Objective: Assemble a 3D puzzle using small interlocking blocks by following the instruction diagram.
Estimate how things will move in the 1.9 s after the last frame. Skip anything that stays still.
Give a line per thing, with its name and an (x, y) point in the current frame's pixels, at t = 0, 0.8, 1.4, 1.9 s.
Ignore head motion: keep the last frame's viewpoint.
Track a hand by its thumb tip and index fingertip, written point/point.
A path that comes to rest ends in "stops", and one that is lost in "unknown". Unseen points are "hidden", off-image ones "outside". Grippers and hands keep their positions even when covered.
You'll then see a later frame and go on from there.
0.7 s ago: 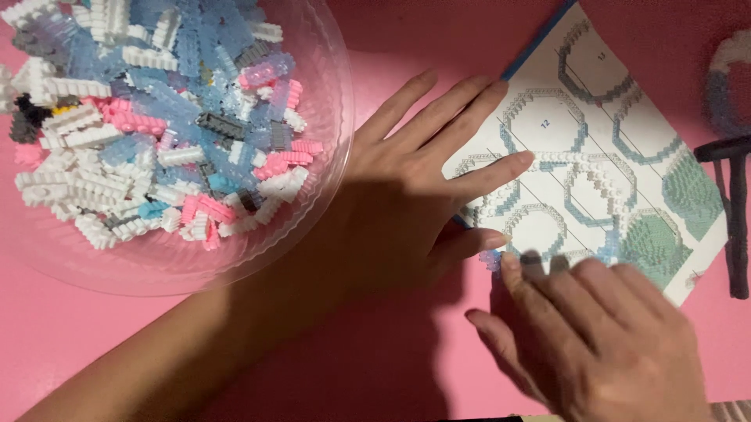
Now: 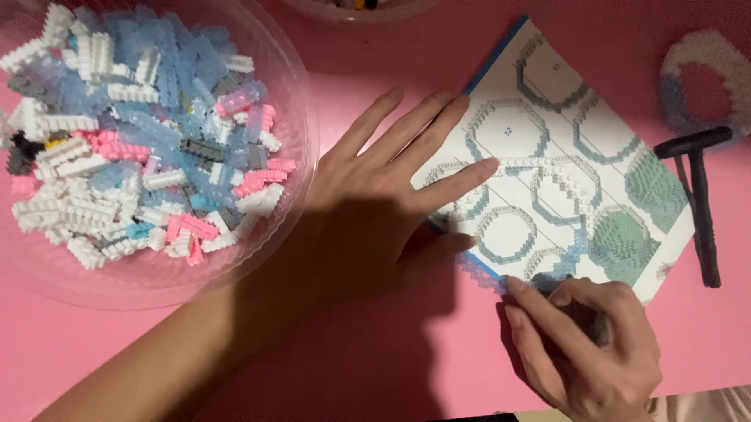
left hand: (464, 221)/(496, 163) (479, 237)/(500, 160) (481, 243)/(506, 171) (480, 249)/(505, 178)
right hand: (513, 297)/(520, 280) (514, 312)/(530, 305) outside outside

